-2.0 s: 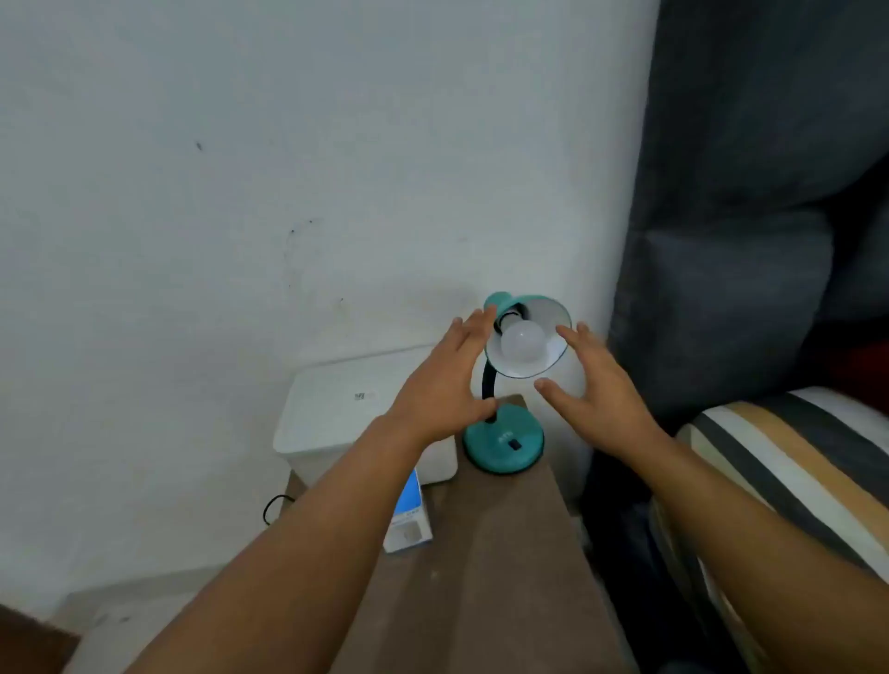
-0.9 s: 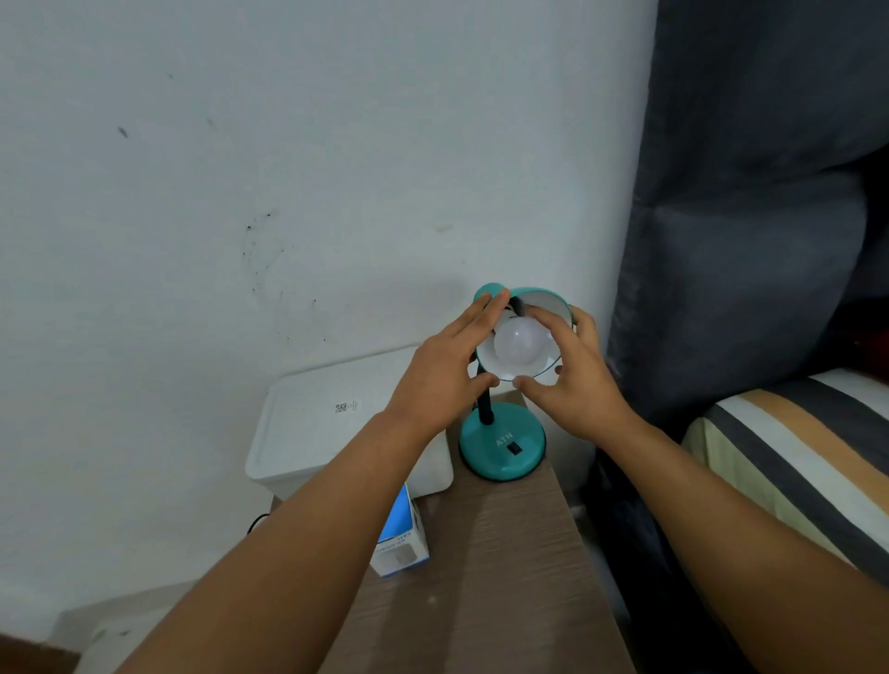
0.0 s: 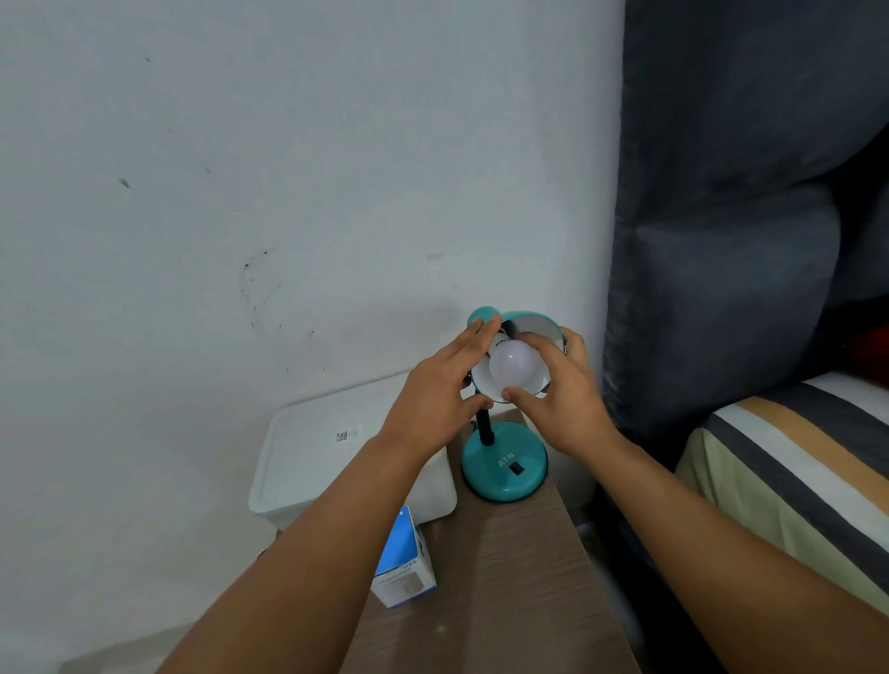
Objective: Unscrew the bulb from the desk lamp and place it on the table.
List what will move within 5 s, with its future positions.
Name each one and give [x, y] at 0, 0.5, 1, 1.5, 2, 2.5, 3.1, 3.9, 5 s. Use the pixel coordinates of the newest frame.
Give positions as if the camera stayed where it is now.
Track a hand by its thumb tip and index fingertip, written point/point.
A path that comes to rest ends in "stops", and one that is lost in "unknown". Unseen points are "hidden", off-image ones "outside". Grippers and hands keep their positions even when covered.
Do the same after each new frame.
right hand: [502, 388]/[520, 334] [495, 388]/[521, 343] [493, 388]/[523, 344] [492, 385]/[524, 342] [495, 387]/[530, 338] [496, 377]/[529, 341] [492, 384]/[529, 348] [493, 381]/[539, 335] [497, 379]/[526, 338]

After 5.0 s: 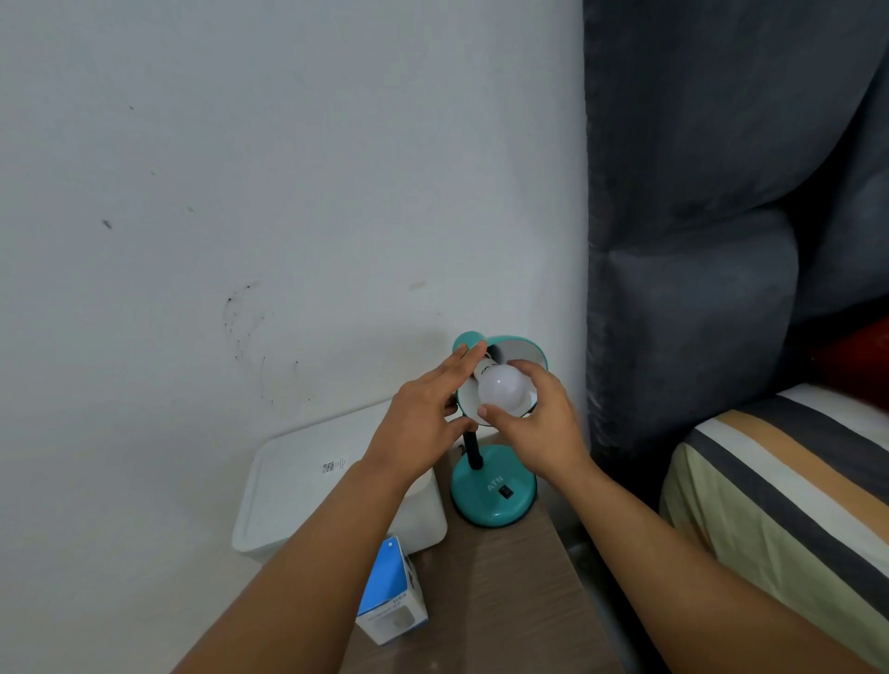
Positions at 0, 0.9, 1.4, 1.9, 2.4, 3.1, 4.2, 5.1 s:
small white light bulb: [501, 385] [499, 388] [501, 387] [502, 388] [501, 389] [502, 385] [513, 383] [538, 502]
left hand: [480, 419]/[482, 339] [480, 419]/[484, 339] [481, 419]/[483, 340] [481, 419]/[484, 338] [481, 418]/[485, 338] [478, 422]/[485, 340] [479, 423]/[486, 341] [470, 494]/[434, 416]
right hand: [480, 404]/[508, 363] [481, 402]/[512, 370] [481, 408]/[514, 369] [479, 406]/[514, 374] [478, 395]/[508, 383] [484, 396]/[513, 376] [504, 412]/[514, 355] [523, 517]/[550, 449]

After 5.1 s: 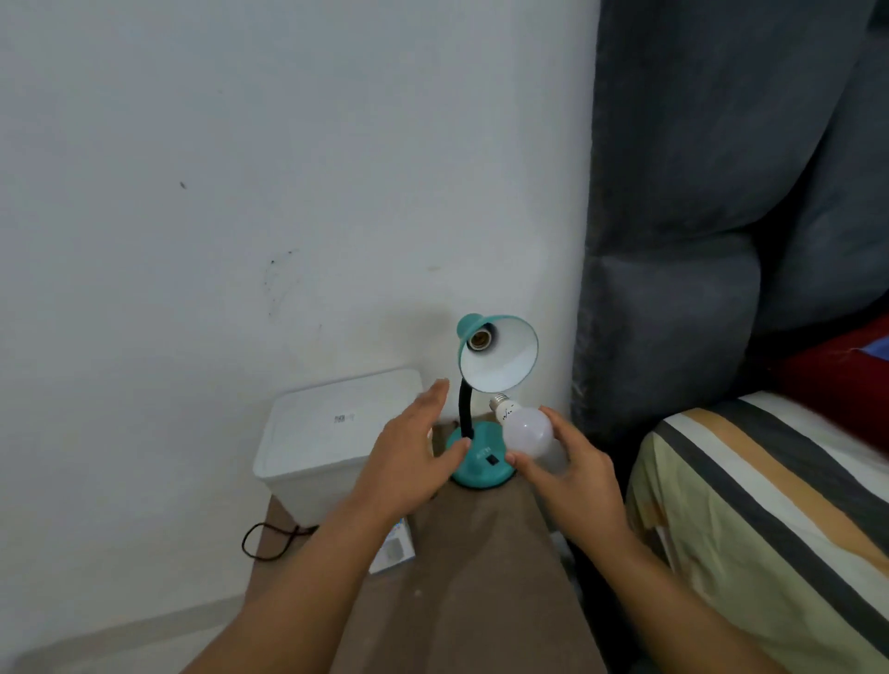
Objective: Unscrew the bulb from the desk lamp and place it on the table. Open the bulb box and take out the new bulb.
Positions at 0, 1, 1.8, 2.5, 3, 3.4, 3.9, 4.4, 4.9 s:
small white light bulb: [524, 427] [493, 508] [482, 509] [455, 516] stops
blue and white bulb box: [394, 545] [394, 545] [394, 545] [394, 545] [394, 545] [382, 525] stops
left hand: [466, 437]/[442, 373] [475, 555]/[451, 509] [478, 562]/[454, 523] [449, 594]/[428, 538] [357, 553]/[326, 509] [372, 541]/[347, 517] [391, 551]/[363, 506] [382, 543]/[357, 508] [383, 545]/[359, 503]
right hand: [509, 457]/[536, 408] [485, 544]/[509, 510] [479, 542]/[509, 496] [464, 559]/[490, 516] [416, 533]/[433, 479] [392, 519]/[398, 493] [415, 529]/[394, 505] [397, 529]/[393, 504] [397, 544]/[396, 498]

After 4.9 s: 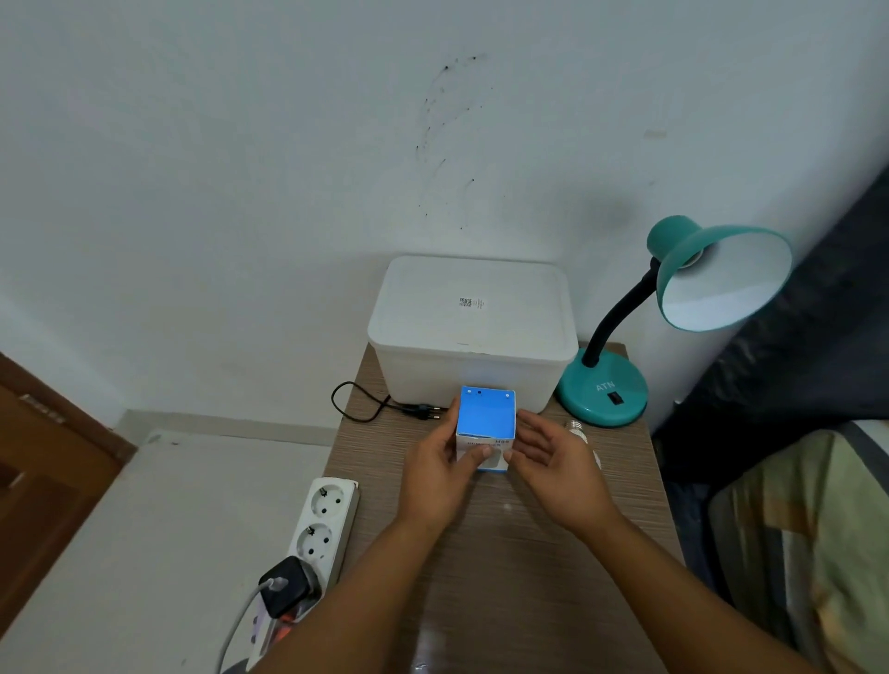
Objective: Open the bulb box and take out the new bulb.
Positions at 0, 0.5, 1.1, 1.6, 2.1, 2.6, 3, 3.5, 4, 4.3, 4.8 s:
left hand: [487, 450]/[467, 399] [481, 450]/[468, 398] [463, 433]/[470, 396] [467, 438]/[474, 398] [472, 440]/[474, 395] [464, 440]/[473, 402] [465, 414]/[470, 423] [466, 429]/[461, 406] [473, 433]/[459, 399] [466, 423]/[461, 363] [476, 422]/[465, 351]
right hand: [506, 457]/[513, 408] [516, 453]/[513, 416] [510, 452]/[515, 406] [511, 449]/[516, 408] [508, 449]/[515, 409] [512, 450]/[510, 407] [502, 446]/[510, 409] [497, 434]/[512, 403] [509, 402]/[528, 391] [508, 385]/[514, 415] [490, 420]/[511, 394]

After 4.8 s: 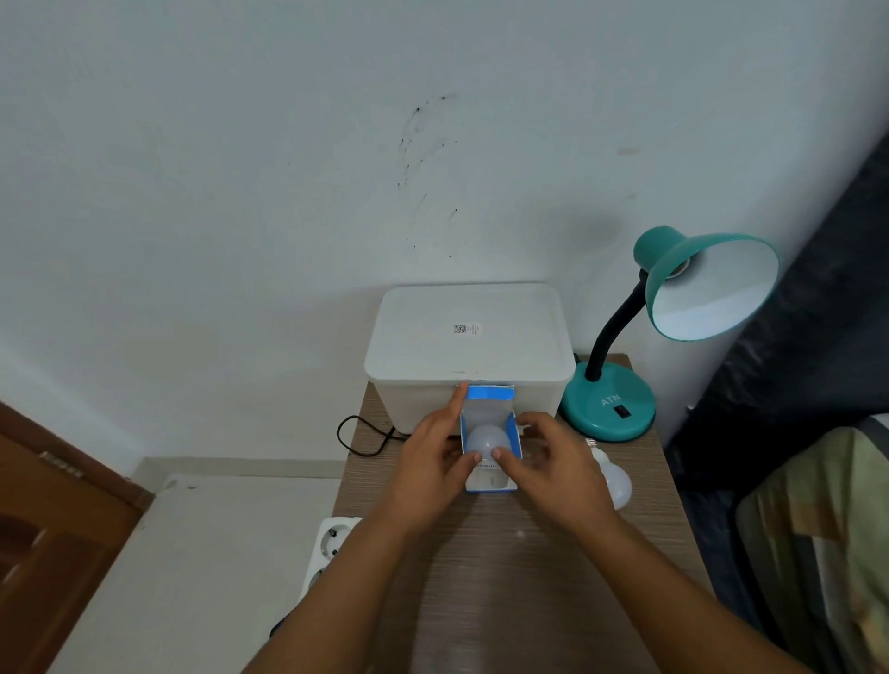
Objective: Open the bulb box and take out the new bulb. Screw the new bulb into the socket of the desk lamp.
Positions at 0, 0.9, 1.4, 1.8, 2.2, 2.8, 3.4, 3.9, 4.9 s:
blue and white bulb box: [490, 449] [489, 449] [491, 446] [492, 450] [493, 456] [495, 456] [495, 455] [509, 467] [544, 455]
larger white light bulb: [488, 443] [487, 442] [500, 431] [563, 442] [587, 461] [605, 480] [621, 494] [693, 487] [729, 303]
left hand: [480, 450]/[461, 379] [479, 457]/[461, 377] [481, 456]/[460, 375] [478, 456]/[465, 388] [472, 463]/[472, 422] [479, 477]/[482, 447] [478, 480]/[479, 445] [519, 478]/[518, 439] [680, 336]/[705, 227]
right hand: [492, 447]/[513, 417] [475, 452]/[491, 438] [501, 432]/[502, 408] [577, 452]/[570, 421] [599, 476]/[591, 445] [614, 495]/[619, 450] [606, 525]/[628, 466] [650, 520]/[700, 457] [694, 335]/[741, 282]

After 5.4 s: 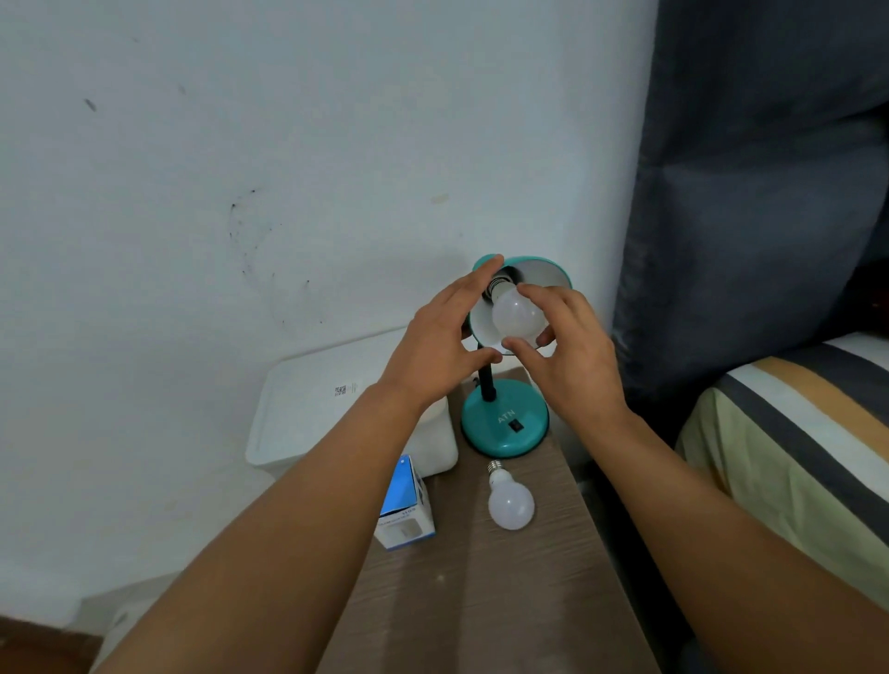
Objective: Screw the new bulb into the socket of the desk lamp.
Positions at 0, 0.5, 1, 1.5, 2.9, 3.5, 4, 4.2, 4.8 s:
right hand: [505, 339]/[523, 286] [506, 344]/[532, 292] [494, 346]/[532, 292] [508, 342]/[520, 284] [502, 324]/[542, 288] [505, 323]/[535, 274] [499, 337]/[529, 280] [508, 324]/[543, 284] [496, 340]/[536, 284]

